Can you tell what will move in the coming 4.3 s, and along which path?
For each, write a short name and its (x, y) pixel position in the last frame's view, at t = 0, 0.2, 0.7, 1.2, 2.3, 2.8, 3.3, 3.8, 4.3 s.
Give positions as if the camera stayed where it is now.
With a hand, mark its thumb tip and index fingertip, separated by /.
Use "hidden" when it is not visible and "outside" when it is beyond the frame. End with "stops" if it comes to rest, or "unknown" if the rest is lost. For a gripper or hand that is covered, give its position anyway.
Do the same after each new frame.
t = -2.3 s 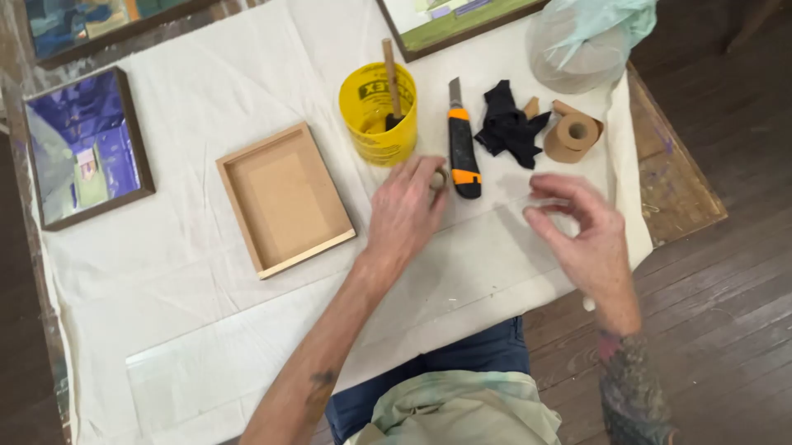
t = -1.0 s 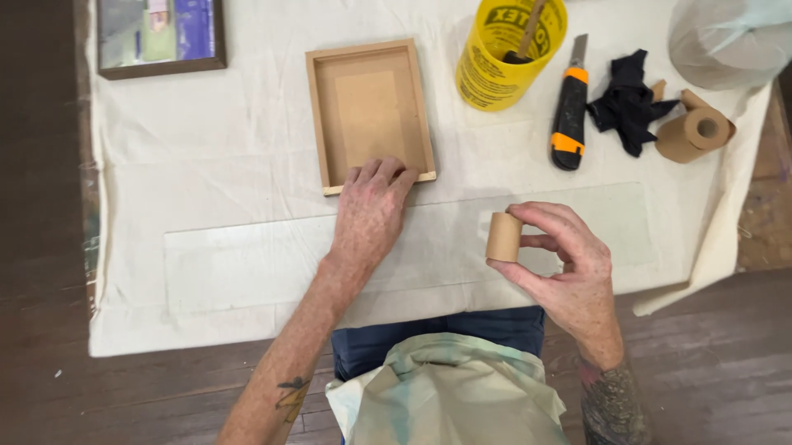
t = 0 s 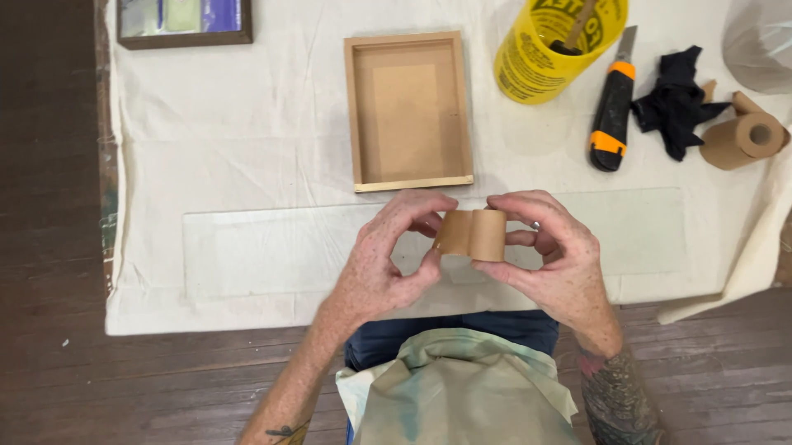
small brown paper tape roll: (488, 235) (443, 229) (387, 171) (387, 169) (392, 169) (393, 169) (394, 170) (395, 170) (418, 167)
left hand: (431, 251)/(453, 206) (398, 226)/(393, 212) (351, 185)/(346, 162) (349, 175)/(348, 179) (354, 190)/(354, 179) (355, 187)/(356, 179) stops
right hand: (477, 268)/(496, 204) (440, 255)/(442, 204) (381, 199)/(381, 142) (384, 195)/(386, 142) (389, 195)/(388, 142) (390, 195)/(389, 141) (392, 195)/(391, 144) (391, 197)/(390, 144) (419, 192)/(407, 134)

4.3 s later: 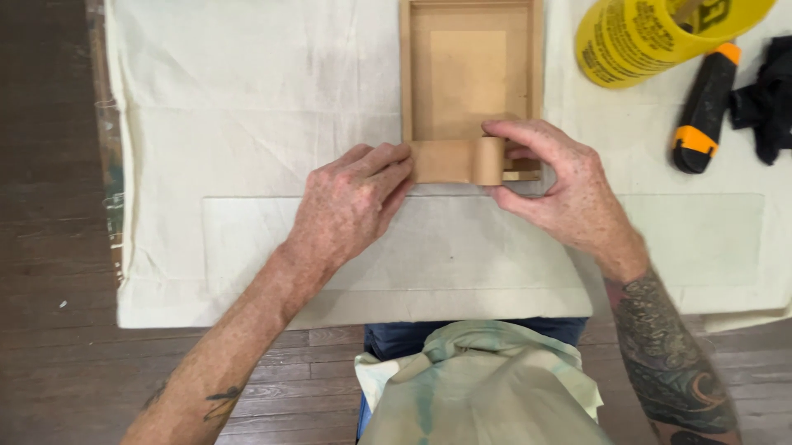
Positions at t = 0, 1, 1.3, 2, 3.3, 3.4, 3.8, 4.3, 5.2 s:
small brown paper tape roll: (489, 161) (573, 158) (571, 159) (558, 158) (620, 163) (626, 162) (623, 176) (639, 168) (599, 181)
left hand: (407, 179)/(416, 167) (413, 173)/(413, 167) (414, 173)/(411, 167) (410, 172)/(410, 166) (561, 186)/(555, 173) (560, 202)/(560, 186) (590, 206)/(590, 189) (621, 199)/(613, 166) (602, 136)/(605, 123)
right hand: (487, 190)/(485, 122) (569, 185)/(570, 130) (567, 186)/(568, 131) (555, 185)/(546, 131) (633, 181)/(648, 124) (634, 178)/(660, 125) (666, 194)/(646, 186) (628, 198)/(630, 180) (646, 159)/(661, 122)

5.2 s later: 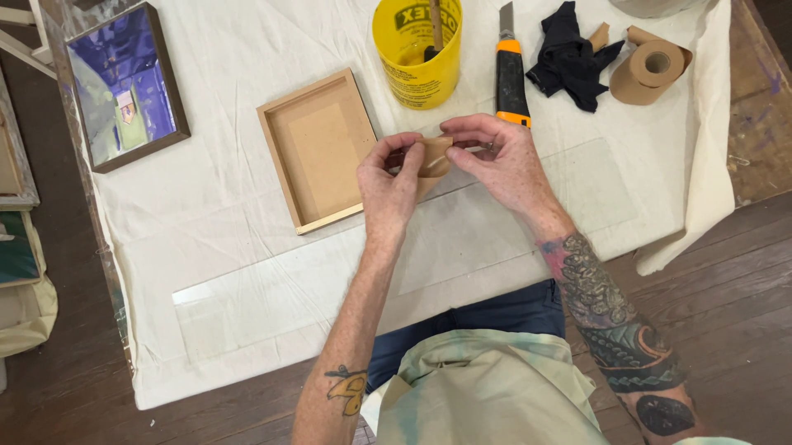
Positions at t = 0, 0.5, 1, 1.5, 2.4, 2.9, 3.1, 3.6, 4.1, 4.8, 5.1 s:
small brown paper tape roll: (429, 180) (428, 179) (430, 185) (432, 191) (438, 181) (442, 175) (442, 174) (441, 171) (445, 177) (445, 170) (457, 178)
left hand: (419, 147)/(420, 137) (423, 147)/(416, 135) (429, 148)/(420, 134) (438, 153)/(434, 144) (437, 157)/(434, 149) (418, 155)/(417, 144) (429, 156)/(430, 150) (418, 156)/(422, 151) (441, 155)/(444, 151) (433, 157)/(435, 153) (434, 174)/(443, 154)
right hand: (445, 153)/(441, 123) (444, 143)/(453, 118) (450, 141)/(459, 122) (439, 147)/(443, 137) (456, 154)/(446, 133) (439, 153)/(436, 143) (441, 152)/(436, 143) (441, 153)/(438, 145) (445, 153)/(450, 143) (496, 137)/(495, 133) (494, 106)/(526, 57)

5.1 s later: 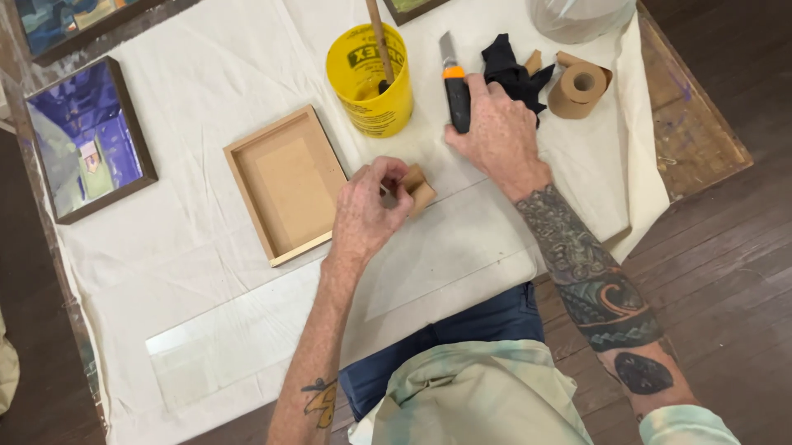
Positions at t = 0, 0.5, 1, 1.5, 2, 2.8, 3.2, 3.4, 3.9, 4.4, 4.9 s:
small brown paper tape roll: (421, 197) (413, 205) (414, 206) (430, 208) (432, 206) (427, 208) (427, 212) (423, 213) (423, 218) (423, 215) (413, 176)
black and orange utility knife: (458, 99) (527, 178) (509, 180) (484, 161) (484, 157) (486, 159) (484, 161) (481, 160) (515, 158) (468, 167) (486, 111)
left hand: (399, 195)/(405, 176) (398, 188)/(412, 182) (399, 190)/(412, 182) (423, 190)/(427, 188) (424, 187)/(427, 188) (421, 191)/(421, 189) (420, 193)/(424, 193) (419, 194)/(423, 194) (420, 201)/(424, 193) (420, 198)/(420, 194) (412, 185)/(415, 142)
right hand: (449, 128)/(472, 83) (528, 204)/(529, 158) (514, 192)/(504, 159) (492, 165)/(482, 138) (493, 165)/(482, 135) (496, 170)/(485, 135) (492, 165)/(479, 141) (491, 169)/(478, 137) (528, 167)/(513, 137) (477, 176)/(466, 147) (474, 138)/(492, 98)

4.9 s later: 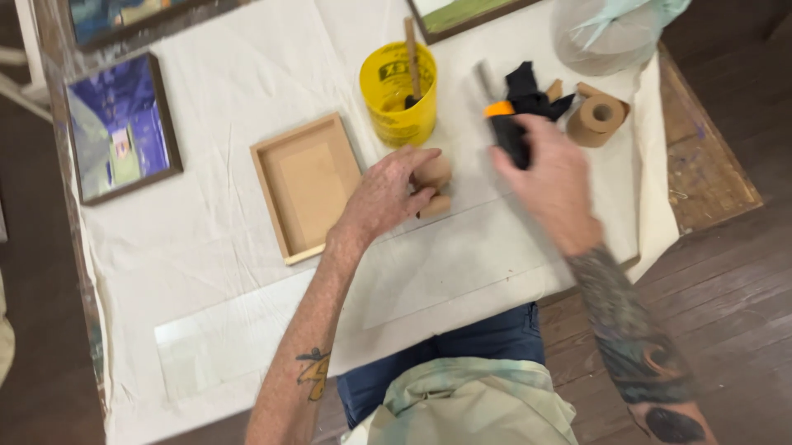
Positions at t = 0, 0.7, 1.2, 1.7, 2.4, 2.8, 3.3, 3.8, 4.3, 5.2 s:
black and orange utility knife: (506, 130) (459, 119) stops
brown paper tape strip: (432, 172) (665, 203) (750, 230) (755, 231) (746, 225) (737, 226) (737, 229) (743, 230) (752, 232) (741, 231)
left hand: (429, 194)/(436, 153) (646, 194)/(674, 179) (727, 215)/(736, 212) (734, 218)/(740, 208) (718, 235)/(737, 206) (713, 258)/(739, 202) (716, 219)/(736, 198) (736, 217)/(757, 205) (741, 236)/(770, 222) (713, 253)/(758, 221)
right hand: (493, 154)/(514, 118) (634, 223)/(675, 193) (716, 249)/(734, 238) (722, 249)/(735, 238) (711, 235)/(723, 229) (707, 236)/(709, 230) (713, 244)/(716, 236) (711, 246)/(715, 239) (715, 247)/(718, 240) (704, 249)/(705, 237)

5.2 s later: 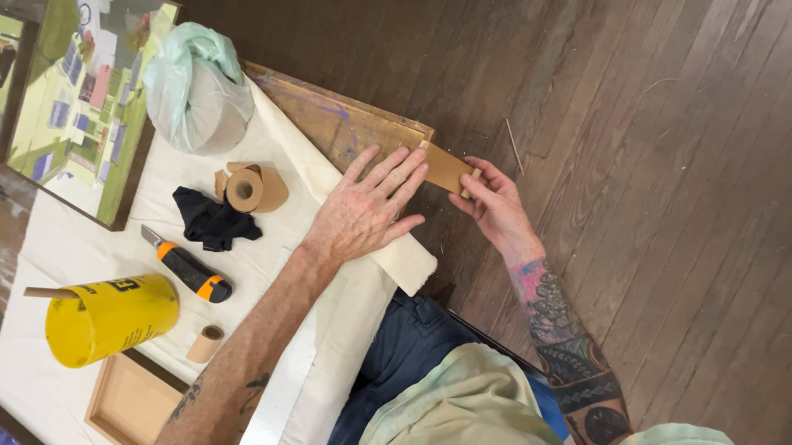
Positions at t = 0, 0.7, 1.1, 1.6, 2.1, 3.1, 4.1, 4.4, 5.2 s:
brown paper tape strip: (443, 168) (442, 165) (434, 164) (392, 146) (379, 131) outside stops
yellow plastic cup: (110, 319) (110, 319) (110, 319) (110, 319) (110, 319) (110, 319) (134, 315) (138, 306) (110, 314)
foam brush with wooden handle: (54, 293) (54, 293) (54, 293) (54, 293) (54, 293) (54, 293) (100, 333) (79, 325) (46, 265)
left hand: (427, 217)/(429, 166) (427, 208)/(428, 159) (405, 197)/(405, 156) (362, 145)/(356, 134) (326, 127)/(320, 113) outside (166, 333)/(55, 344) (178, 325)/(58, 337) (169, 321)/(36, 362)
right hand: (463, 177)/(464, 158) (459, 177)/(461, 157) (457, 177)/(456, 166) (425, 162)/(429, 157) (408, 142)/(437, 106) (113, 367)/(101, 348) (50, 360)/(54, 345) (27, 367)/(43, 350) outside

